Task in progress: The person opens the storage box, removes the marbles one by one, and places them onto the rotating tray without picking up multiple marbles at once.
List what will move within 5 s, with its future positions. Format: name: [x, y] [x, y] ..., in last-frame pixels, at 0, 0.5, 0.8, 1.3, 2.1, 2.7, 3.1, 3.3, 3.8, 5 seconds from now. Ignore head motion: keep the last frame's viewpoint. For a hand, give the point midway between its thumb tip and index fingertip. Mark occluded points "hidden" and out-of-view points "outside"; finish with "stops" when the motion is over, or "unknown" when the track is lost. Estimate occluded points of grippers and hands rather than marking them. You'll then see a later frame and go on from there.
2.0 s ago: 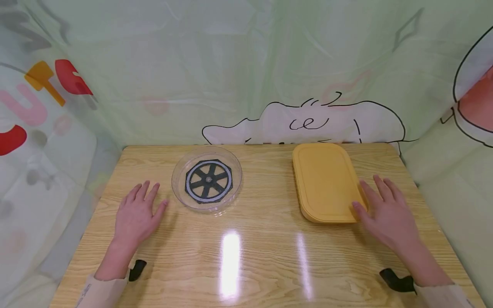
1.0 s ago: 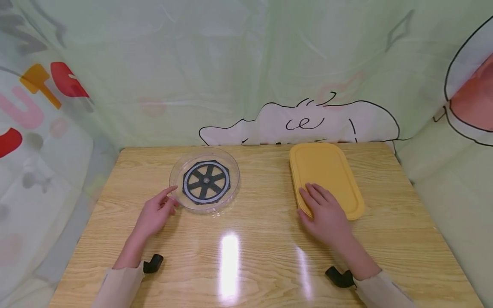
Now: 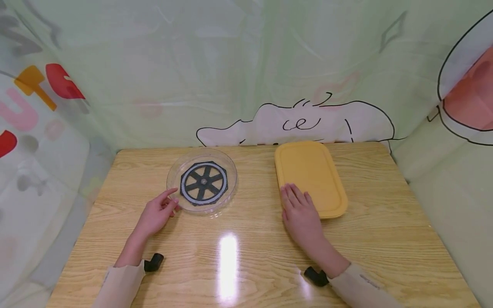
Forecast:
yellow storage box: [309, 187] [301, 185] [298, 185] [293, 185] [290, 181] stops
yellow box lid: [310, 179] [302, 177] [299, 177] [294, 178] [291, 177] [298, 172] [306, 164] [322, 162] [341, 171] [349, 186]
right hand: [294, 199] [286, 199] [283, 197] [277, 196] [275, 197] [291, 187] [320, 178] [347, 173] [387, 171] [403, 190]

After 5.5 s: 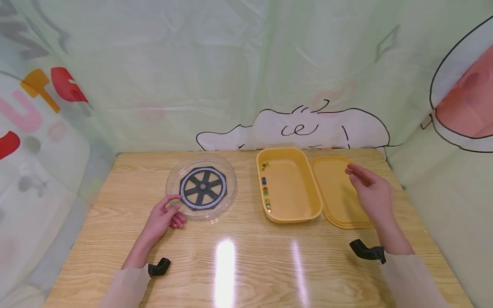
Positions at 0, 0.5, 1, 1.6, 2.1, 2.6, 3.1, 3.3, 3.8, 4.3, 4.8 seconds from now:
yellow glass marble: [267, 163] [267, 163] [267, 163] [267, 163] [267, 165] [265, 166] [264, 166] [264, 166] [269, 161] [259, 160] [235, 166]
right hand: [360, 170] [312, 156] [289, 155] [279, 162] [277, 166] [275, 168] [273, 168] [275, 166] [279, 162] [270, 162] [246, 169]

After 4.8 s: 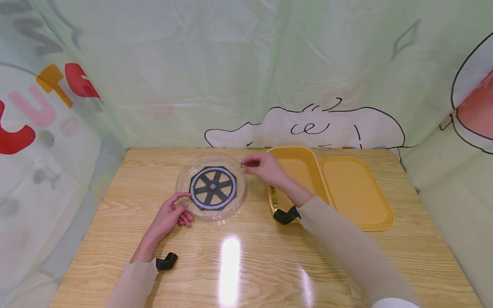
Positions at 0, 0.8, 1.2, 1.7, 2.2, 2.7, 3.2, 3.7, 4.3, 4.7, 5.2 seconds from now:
yellow glass marble: [243, 167] [217, 174] [213, 177] [212, 214] stops
red glass marble: [275, 170] [275, 170] [275, 170] [275, 170] [275, 170] [275, 170] [272, 165] [271, 167] [270, 159] [264, 154] [235, 166]
right hand: [253, 167] [224, 174] [219, 176] [231, 166] [265, 151] [280, 154] [281, 163] [279, 168] [280, 160] [273, 156] [246, 167]

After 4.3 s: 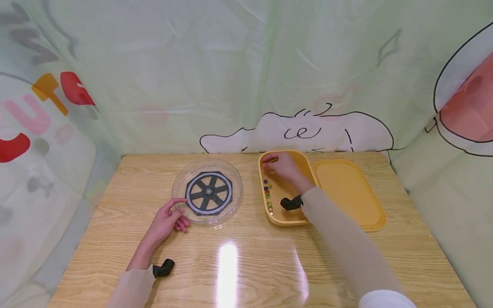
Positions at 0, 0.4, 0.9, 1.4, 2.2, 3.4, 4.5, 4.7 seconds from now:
red glass marble: [263, 163] [257, 159] [229, 170] [209, 183] [193, 214] stops
blue glass marble: [266, 181] [266, 181] [266, 181] [266, 181] [266, 181] [266, 181] [263, 167] [258, 166]
right hand: [274, 164] [268, 160] [241, 171] [221, 183] [242, 170] [275, 179] [273, 168] [269, 167]

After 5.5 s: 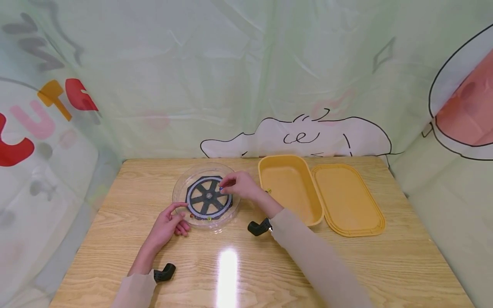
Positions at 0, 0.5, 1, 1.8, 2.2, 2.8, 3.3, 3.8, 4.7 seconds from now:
blue glass marble: [221, 189] [216, 197] [209, 215] stops
yellow-green glass marble: [270, 191] [270, 191] [270, 191] [270, 191] [270, 191] [268, 191] [262, 182] [237, 183] [219, 198]
right hand: [232, 189] [227, 197] [236, 186] [278, 179] [278, 193] [278, 192] [273, 183] [249, 184] [231, 192]

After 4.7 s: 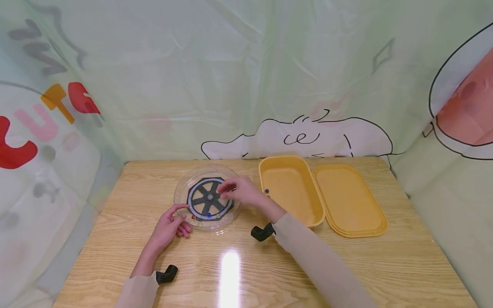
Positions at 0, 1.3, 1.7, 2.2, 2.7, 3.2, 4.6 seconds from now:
yellow-green glass marble: [220, 199] [218, 220] [218, 220] [218, 220] [218, 220] [218, 220] hidden
dark blue glass marble: [267, 191] [267, 191] [267, 192] [267, 190] [266, 180] [252, 180] [203, 225]
right hand: [232, 193] [277, 189] [278, 193] [278, 192] [277, 182] [263, 182] [258, 184]

